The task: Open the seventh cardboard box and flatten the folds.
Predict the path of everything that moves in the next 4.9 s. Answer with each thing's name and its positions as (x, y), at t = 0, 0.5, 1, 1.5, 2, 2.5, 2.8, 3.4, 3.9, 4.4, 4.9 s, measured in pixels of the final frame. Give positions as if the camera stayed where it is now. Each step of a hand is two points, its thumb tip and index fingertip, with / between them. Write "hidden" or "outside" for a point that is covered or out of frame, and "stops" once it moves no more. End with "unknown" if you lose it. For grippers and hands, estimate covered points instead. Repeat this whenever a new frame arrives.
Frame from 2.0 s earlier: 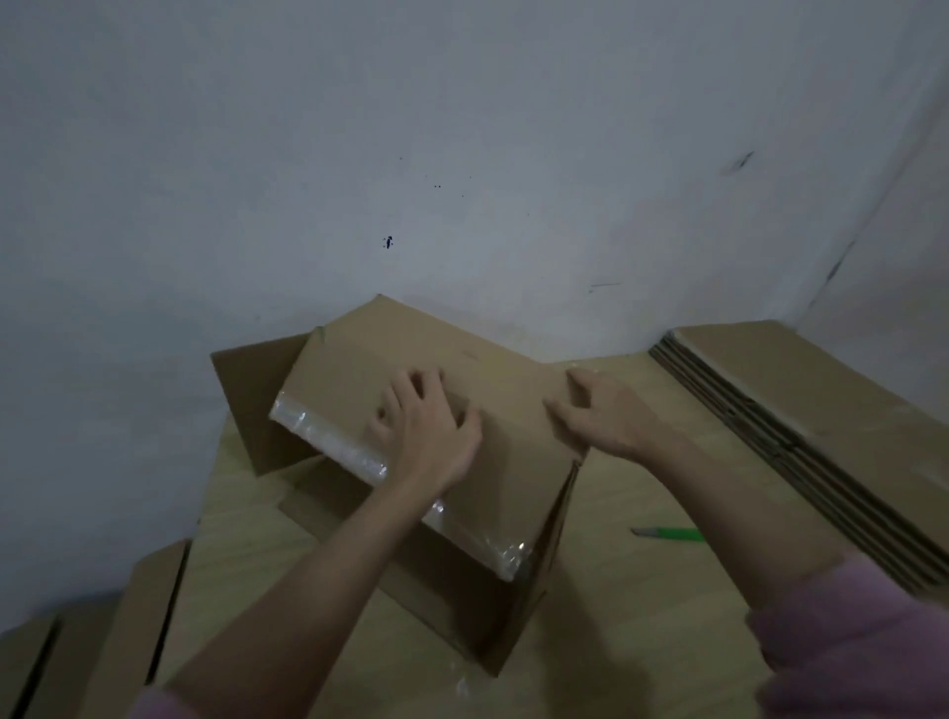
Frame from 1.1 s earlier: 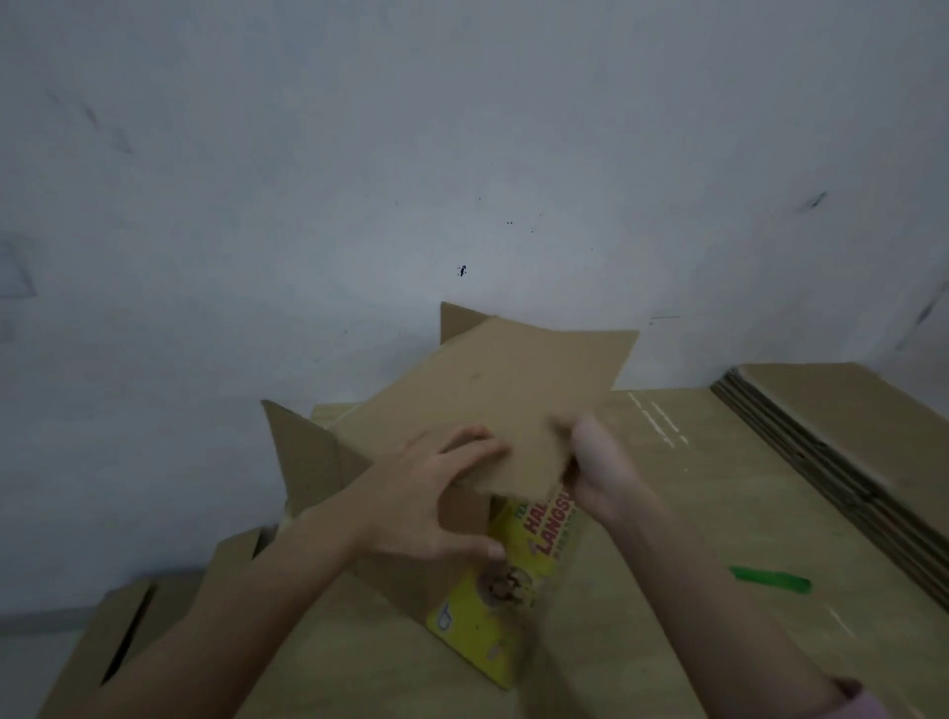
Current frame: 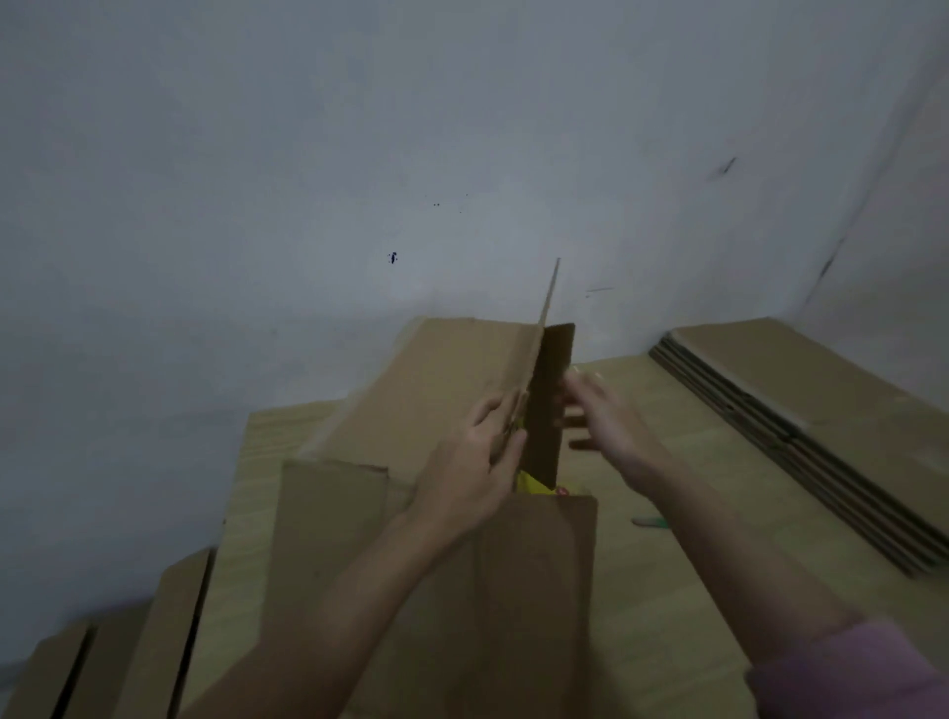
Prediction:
cardboard box with yellow printed interior: (437, 497) (449, 486) (449, 499) (448, 490) (449, 496) (444, 509) (454, 532) (457, 539) (453, 562) (600, 478) (870, 391)
left hand: (521, 424)/(521, 389) (421, 418)/(394, 399) (357, 466)/(332, 447) (388, 478)/(359, 453) (412, 438)/(388, 416) (427, 509)/(414, 485) (440, 559)/(424, 524) (377, 541)/(343, 513) (345, 545)/(323, 532) (481, 433)/(473, 409) (740, 367)/(729, 350)
right hand: (559, 369)/(545, 390) (569, 391)/(549, 371) (496, 453)/(518, 411) (463, 454)/(477, 418) (442, 429)/(455, 402) (448, 492)/(454, 462) (461, 543)/(470, 502) (515, 521)/(536, 489) (532, 516)/(573, 516) (701, 448)/(726, 429) (939, 367)/outside

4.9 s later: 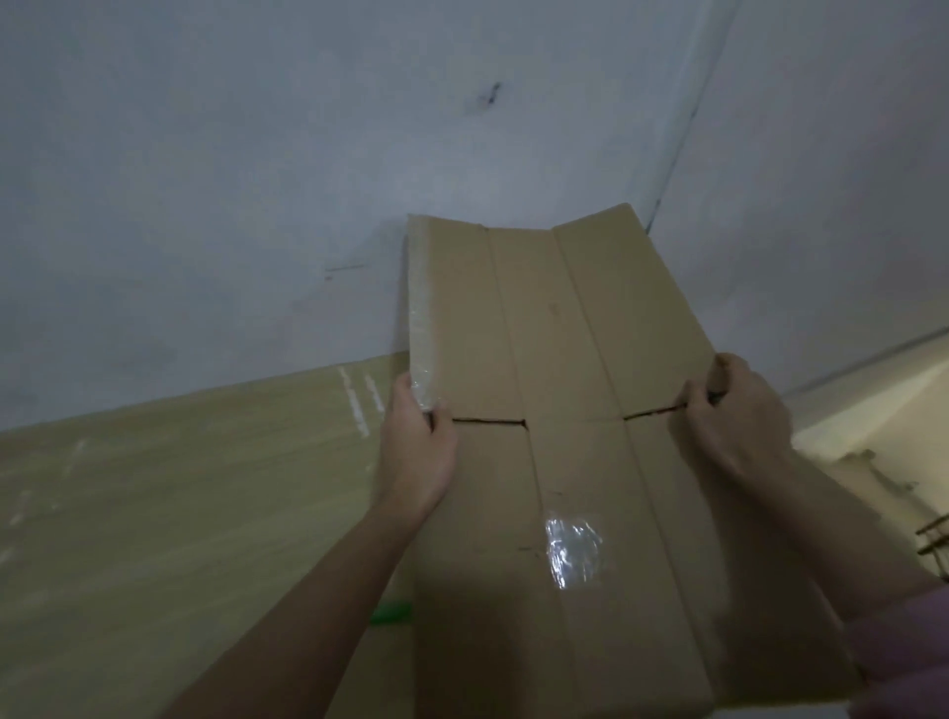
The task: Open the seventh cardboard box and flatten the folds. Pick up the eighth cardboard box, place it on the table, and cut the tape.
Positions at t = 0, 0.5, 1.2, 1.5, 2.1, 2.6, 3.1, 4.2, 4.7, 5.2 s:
cardboard box with yellow printed interior: (575, 437) (642, 435) (632, 429) (635, 405) stops
left hand: (436, 395)/(431, 367) (569, 431)/(544, 414) (564, 425)/(520, 407) (413, 426)/(386, 389) outside unknown
right hand: (698, 380)/(719, 363) (697, 416)/(700, 399) (653, 411)/(658, 396) (512, 386)/(512, 362) outside outside outside outside outside unknown

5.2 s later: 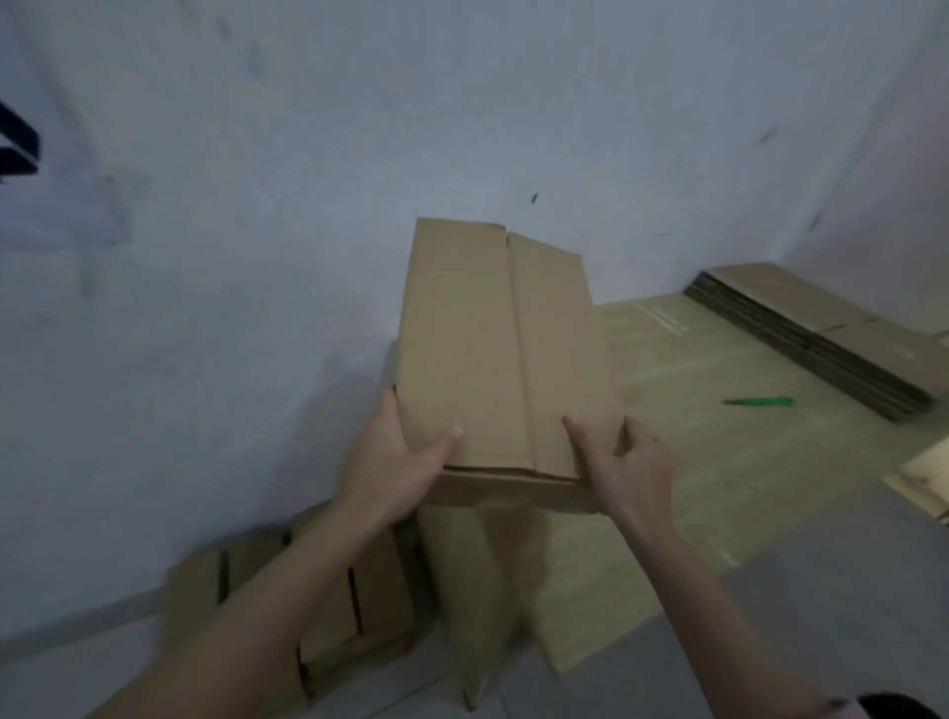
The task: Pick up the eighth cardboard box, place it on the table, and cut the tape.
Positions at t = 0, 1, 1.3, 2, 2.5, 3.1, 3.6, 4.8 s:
cardboard box with red and white printed interior: (504, 363) (647, 377) (635, 319) (608, 338) (650, 353) (684, 374) (665, 371) (668, 367)
green utility knife: (761, 402) (761, 402) (761, 402) (761, 402) (745, 373) (673, 307) (609, 317) (616, 326)
left hand: (457, 423)/(415, 381) (623, 412)/(614, 433) (628, 339)/(609, 350) (697, 384)/(671, 338) (717, 391)/(687, 361) (644, 333)/(629, 329) (588, 327)/(569, 324) (588, 328)/(571, 327)
right hand: (569, 411)/(607, 420) (665, 470)/(655, 416) (679, 372)/(665, 335) (694, 359)/(681, 361) (763, 393)/(747, 381) (672, 314)/(663, 318) (617, 329)/(593, 325) (614, 339)/(588, 318)

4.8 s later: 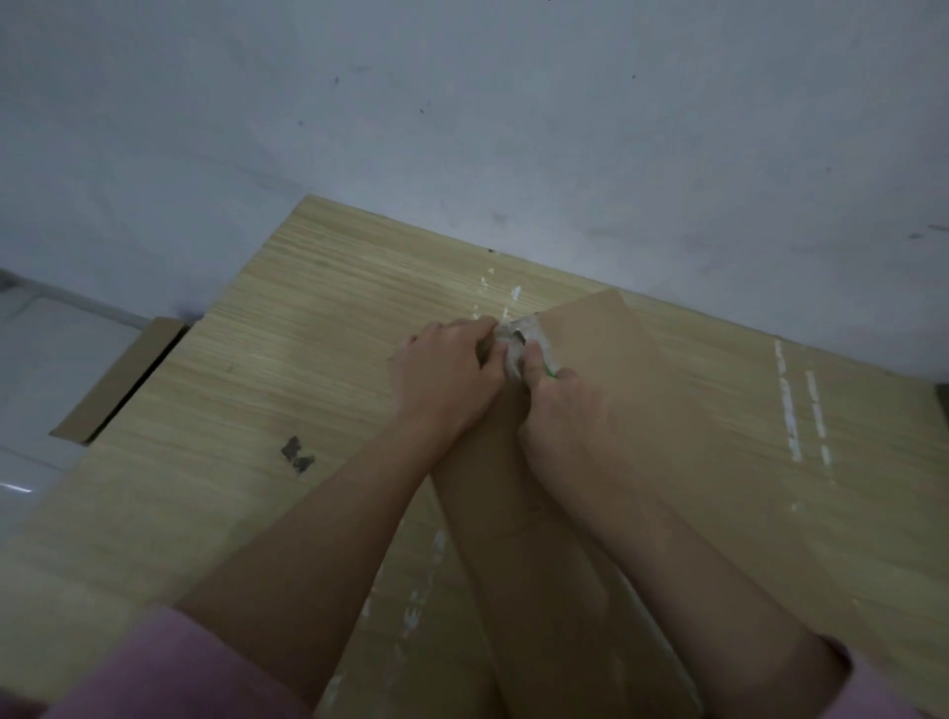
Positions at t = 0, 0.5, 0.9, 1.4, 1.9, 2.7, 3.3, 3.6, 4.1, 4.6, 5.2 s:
cardboard box with red and white printed interior: (601, 511) (601, 514) (603, 517) (602, 502) (585, 447) (615, 467) (620, 481) (637, 476) (634, 474) (633, 469) (613, 452)
green utility knife: (546, 368) (531, 367) (528, 366) (555, 416) hidden hidden outside (796, 694) outside (803, 700) (795, 643)
left hand: (502, 336)/(494, 316) (502, 334)/(493, 316) (499, 335)/(489, 322) (496, 326)/(488, 322) (498, 276)/(488, 280) (695, 686)/(666, 559) (721, 674)/(667, 535) (733, 682)/(695, 530) (720, 662)/(714, 548) (717, 652)/(714, 541) (694, 610)/(714, 525)
right hand: (539, 388)/(530, 319) (546, 390)/(531, 324) (545, 385)/(524, 328) (578, 415)/(553, 391) (659, 493)/(621, 431) (730, 627)/(693, 530) (779, 715)/(747, 592) outside/(777, 628) (777, 703)/(760, 645) (722, 687)/(732, 628) (777, 626)/(776, 559)

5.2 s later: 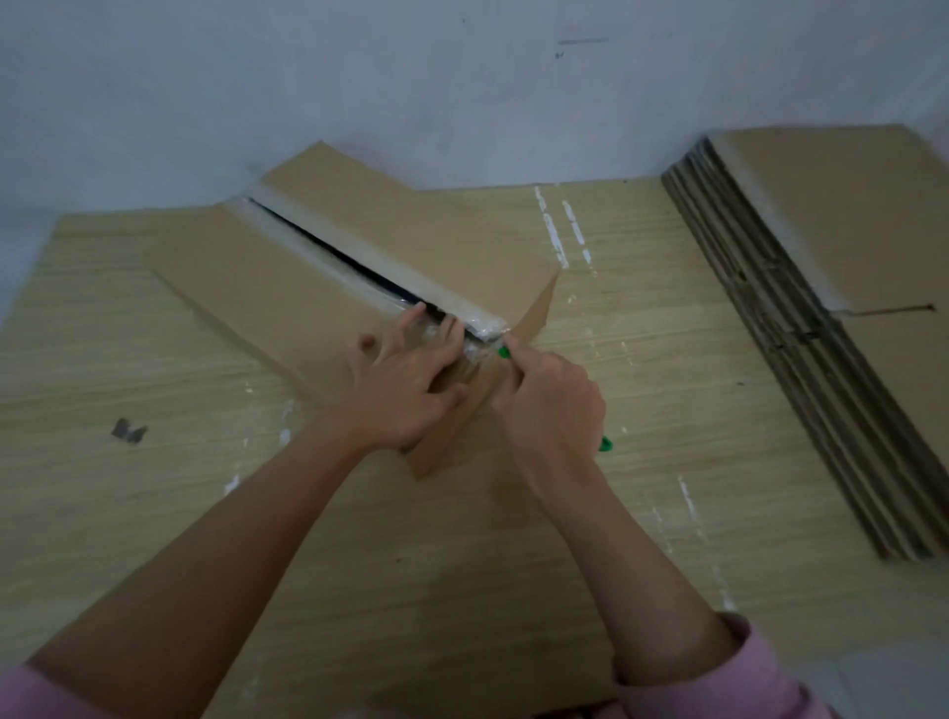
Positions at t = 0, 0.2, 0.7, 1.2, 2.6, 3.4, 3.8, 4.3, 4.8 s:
cardboard box with red and white printed interior: (359, 292) (359, 291) (358, 285) (356, 284) (387, 337) (355, 287) (321, 282) (313, 295) (310, 297)
green utility knife: (512, 357) (525, 359) (529, 363) (498, 349) (511, 329) (527, 291) (484, 329) (483, 327) (482, 357)
left hand: (468, 382)/(470, 319) (471, 380)/(472, 318) (485, 380)/(462, 329) (484, 377)/(460, 329) (383, 277)/(353, 306) (339, 326)/(400, 246) (436, 369)/(418, 313) (425, 384)/(421, 294) (422, 389)/(440, 315)
right hand: (512, 358)/(504, 317) (525, 352)/(516, 329) (547, 356)/(526, 367) (512, 340)/(497, 359) (465, 353)/(502, 313) (483, 306)/(533, 321) (457, 318)/(466, 337) (442, 323)/(461, 317) (475, 349)/(488, 375)

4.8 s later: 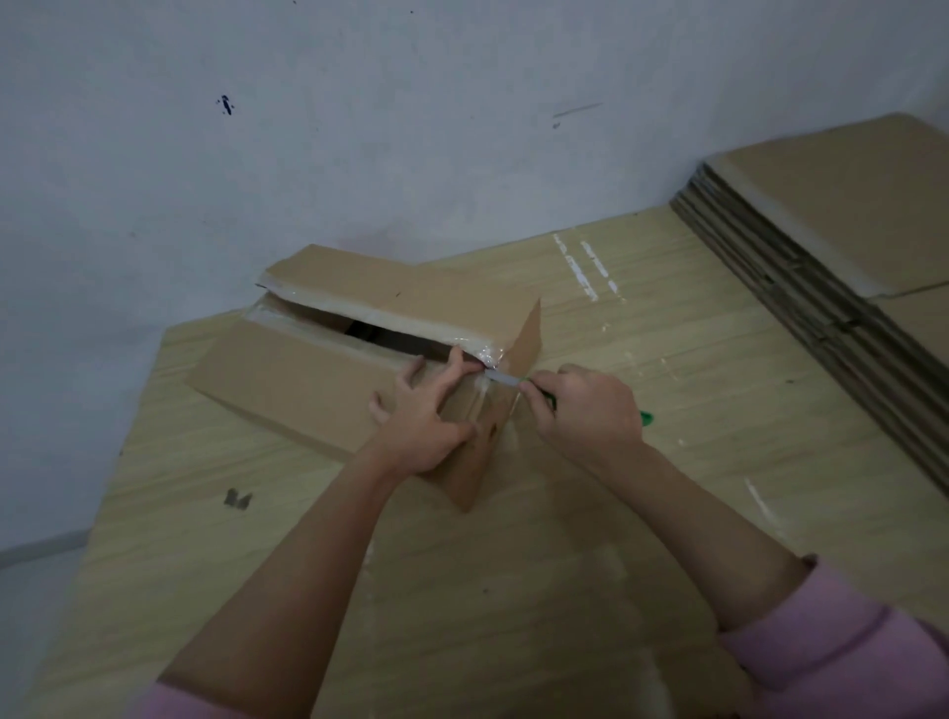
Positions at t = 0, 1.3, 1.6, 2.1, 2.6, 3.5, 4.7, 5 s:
cardboard box with red and white printed interior: (378, 360) (362, 360) (356, 361) (354, 360) (367, 361) (369, 359) (411, 363) (425, 365)
green utility knife: (531, 390) (594, 409) (515, 371) (512, 363) (622, 375) (501, 379) (713, 436) (713, 436)
left hand: (482, 425)/(488, 359) (484, 410)/(464, 339) (482, 410)/(471, 348) (481, 406)/(460, 337) (481, 415)/(463, 335) (505, 417)/(486, 368) (516, 423)/(527, 373) (484, 370)/(478, 348)
right hand: (523, 383)/(539, 405) (502, 355)/(506, 361) (505, 360)/(525, 369) (518, 386)/(534, 387) (508, 333)/(525, 346) (501, 361)/(520, 395) (540, 352)/(535, 328) (600, 274)/(621, 209)

